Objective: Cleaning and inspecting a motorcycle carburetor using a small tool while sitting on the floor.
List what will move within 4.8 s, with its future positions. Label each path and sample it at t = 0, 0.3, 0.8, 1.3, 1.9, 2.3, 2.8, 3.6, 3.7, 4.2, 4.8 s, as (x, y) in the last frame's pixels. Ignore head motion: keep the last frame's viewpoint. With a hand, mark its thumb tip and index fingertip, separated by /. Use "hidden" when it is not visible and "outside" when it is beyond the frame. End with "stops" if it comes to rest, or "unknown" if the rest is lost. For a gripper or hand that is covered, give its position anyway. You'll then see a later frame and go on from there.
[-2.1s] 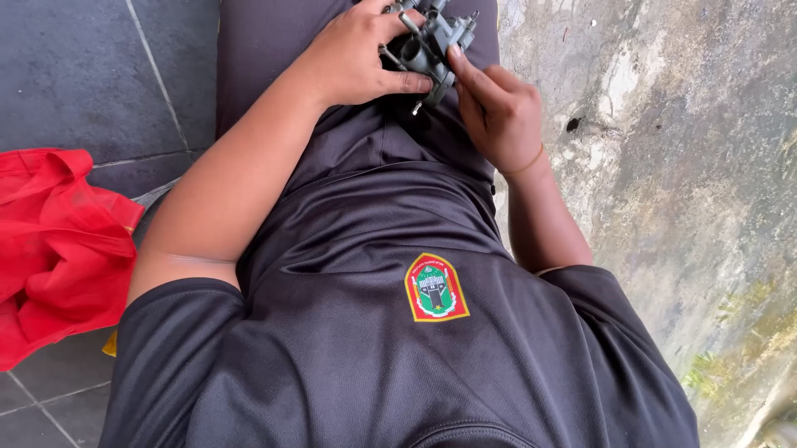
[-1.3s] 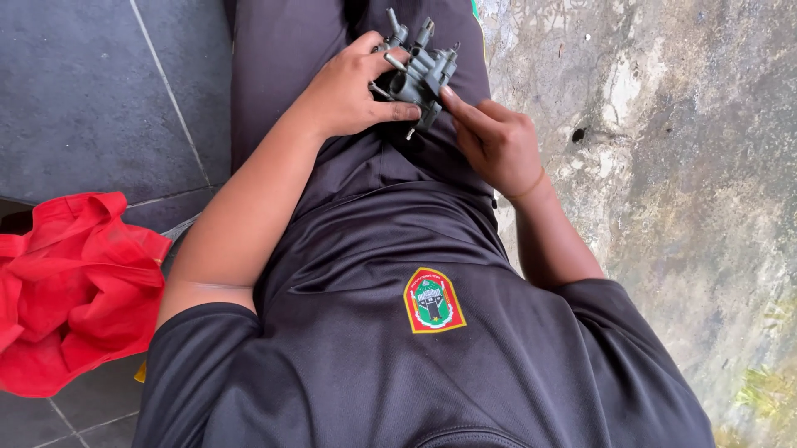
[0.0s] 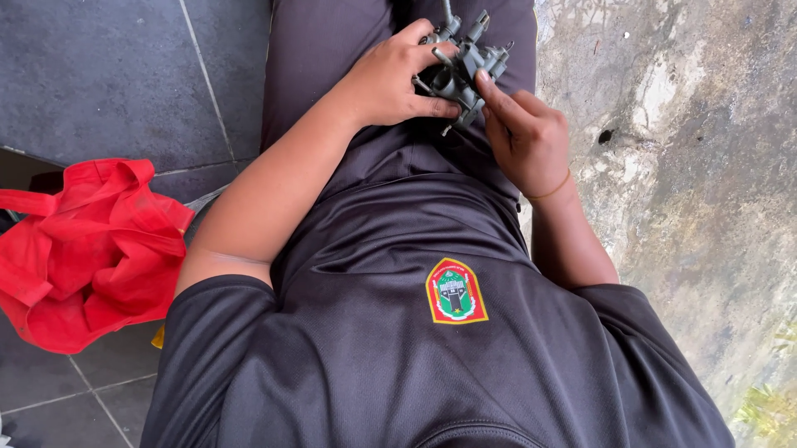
gray metal carburetor: (458, 68) (458, 68) (479, 71) (473, 59) (478, 74) (485, 77) (478, 75) (473, 64) (469, 62) (468, 62) (461, 63)
small black cleaning brush: (481, 80) (489, 109) (524, 110) (524, 92) (539, 92) (534, 88) (545, 87) (529, 60) (537, 57) (540, 48) (525, 59)
left hand: (460, 113)/(456, 59) (456, 116)/(454, 56) (480, 111)/(487, 46) (478, 109)/(475, 17) (469, 119)/(490, 35) (483, 125)/(500, 36) (472, 122)/(492, 36) (473, 105)/(465, 14) (468, 102)/(462, 17) (463, 103)/(467, 18) (468, 97)/(456, 15)
right hand: (492, 103)/(481, 76) (502, 129)/(489, 106) (527, 132)/(525, 105) (522, 106)/(528, 76) (546, 102)/(541, 92) (537, 88)/(535, 79) (547, 89)/(541, 92) (529, 62)/(516, 70) (542, 64)/(526, 63) (543, 72)/(543, 48) (530, 93)/(528, 55)

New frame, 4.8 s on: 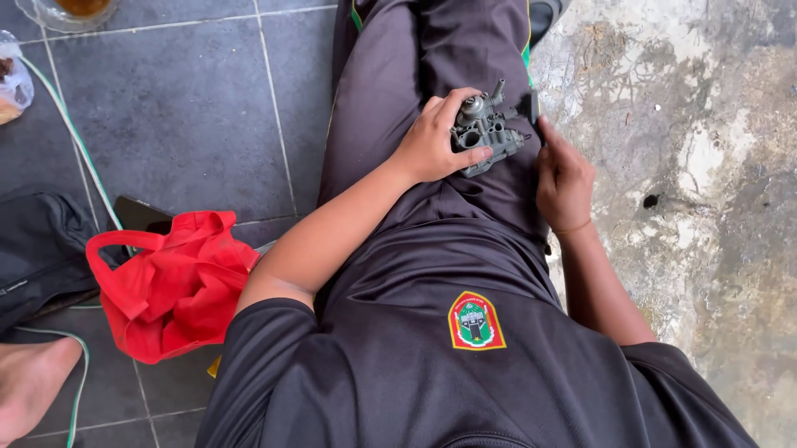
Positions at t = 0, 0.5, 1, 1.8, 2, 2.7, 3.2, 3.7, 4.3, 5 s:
gray metal carburetor: (483, 129) (484, 129) (483, 127) (487, 132) (485, 131) (494, 145) stops
small black cleaning brush: (539, 124) (538, 121) (541, 132) (554, 153) (561, 175) (540, 156) (543, 159) (540, 158) (539, 154) (543, 177)
left hand: (490, 156)/(478, 95) (487, 153)/(479, 97) (490, 152)/(478, 93) (492, 176)/(486, 101) (490, 171)/(483, 99) (488, 176)/(495, 123) (485, 176)/(501, 115) (480, 176)/(503, 125) (484, 179)/(501, 120) (496, 175)/(501, 119)
right hand: (547, 151)/(540, 121) (548, 146)/(544, 117) (545, 149)/(542, 120) (572, 166)/(559, 145) (576, 184)/(561, 164) (554, 175)/(540, 146) (556, 177)/(542, 149) (551, 176)/(538, 147) (550, 171)/(537, 140) (558, 195)/(544, 167)

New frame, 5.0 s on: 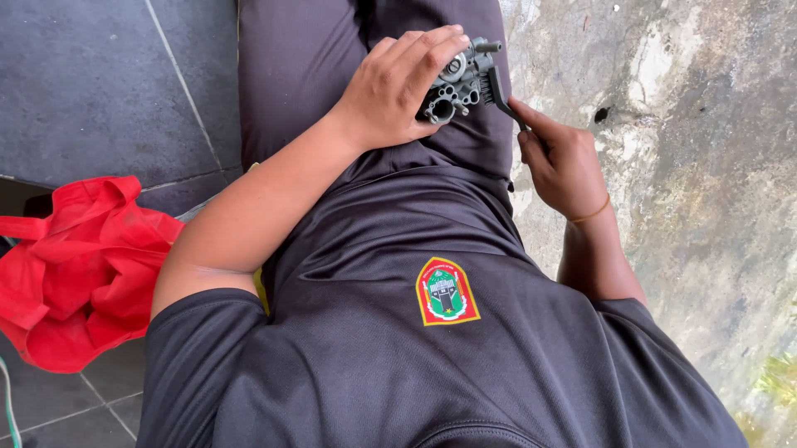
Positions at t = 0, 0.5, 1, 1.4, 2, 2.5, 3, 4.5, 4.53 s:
small black cleaning brush: (512, 113) (511, 118) (508, 96) (499, 93) (501, 105) (497, 94) (499, 86) (493, 72) (492, 73)
left hand: (458, 115)/(464, 43) (452, 114)/(457, 41) (451, 116)/(460, 43) (448, 111)/(448, 30) (442, 117)/(445, 35) (444, 120)/(448, 28) (439, 119)/(451, 30) (440, 113)/(451, 19) (439, 113)/(451, 19)
right hand: (528, 135)/(513, 102) (524, 137)/(510, 105) (518, 118)/(506, 83) (509, 115)/(500, 77) (510, 123)/(499, 88) (505, 113)/(494, 76) (505, 106)/(495, 68) (497, 89)/(488, 52) (498, 94)/(489, 56)

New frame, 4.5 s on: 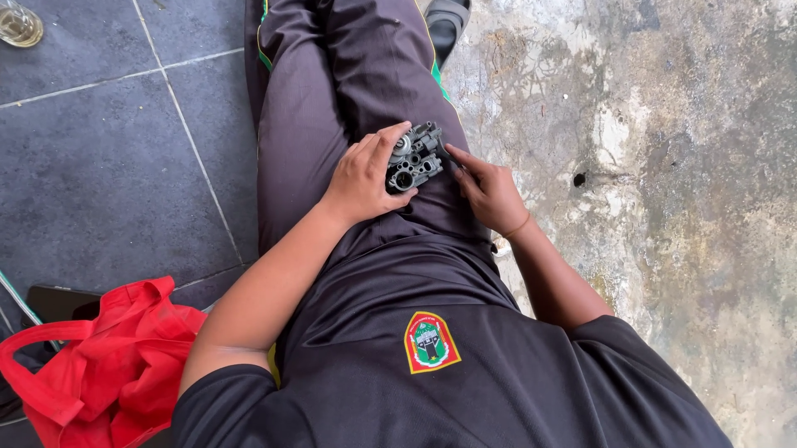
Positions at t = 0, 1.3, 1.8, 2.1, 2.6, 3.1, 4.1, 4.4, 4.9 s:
gray metal carburetor: (413, 157) (402, 151) (393, 148) (381, 145) (393, 166) stops
small black cleaning brush: (452, 158) (470, 181) (458, 169) (460, 149) (442, 179) (439, 177) (479, 172) (465, 184) (457, 172)
left hand: (414, 193)/(409, 126) (408, 180)/(392, 119) (403, 161)/(378, 108) (377, 140)/(377, 130) (384, 145)/(404, 143) (375, 136)/(401, 141) (388, 141)/(402, 140) stops
right hand: (460, 173)/(446, 147) (478, 193)/(465, 172) (467, 170)/(454, 164) (464, 150)/(453, 142) (452, 181)/(440, 170) (451, 179)/(438, 170) (482, 178)/(480, 172) (466, 187)/(463, 181) (462, 179)/(472, 187)

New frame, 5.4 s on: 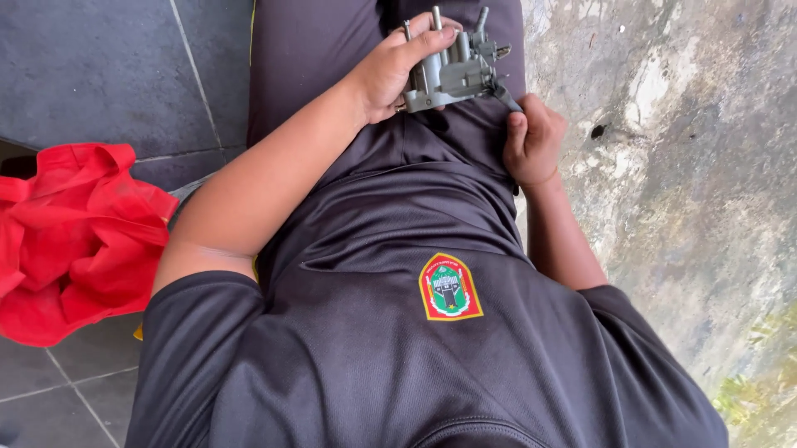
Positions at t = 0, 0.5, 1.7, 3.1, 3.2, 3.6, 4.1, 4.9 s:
small black cleaning brush: (512, 105) (526, 101) (515, 131) (534, 95) (515, 114) (506, 140) (522, 165) (508, 112)
left hand: (454, 33)/(462, 38) (453, 33)/(465, 37) (454, 45)/(468, 40) stops
right hand: (518, 117)/(520, 128) (526, 109)/(528, 121) (518, 139)/(511, 151) (538, 105)/(540, 125) (514, 123)/(522, 137) (504, 150)/(508, 144) (524, 163)/(519, 161) (501, 117)/(509, 121)

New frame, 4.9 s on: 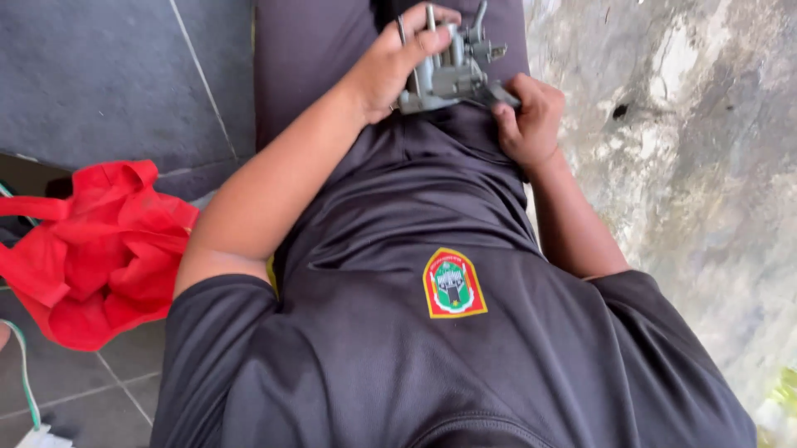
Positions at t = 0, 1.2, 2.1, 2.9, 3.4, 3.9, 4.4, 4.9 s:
small black cleaning brush: (508, 98) (506, 92) (514, 104) (525, 82) (502, 112) (501, 113) (495, 123) (500, 127)
right hand: (499, 105)/(511, 107) (510, 104)/(516, 107) (515, 111)/(521, 113) (527, 86)/(535, 108) (503, 120)/(507, 120) (499, 124)/(503, 125) (493, 135)/(499, 124) (500, 141)/(503, 127)

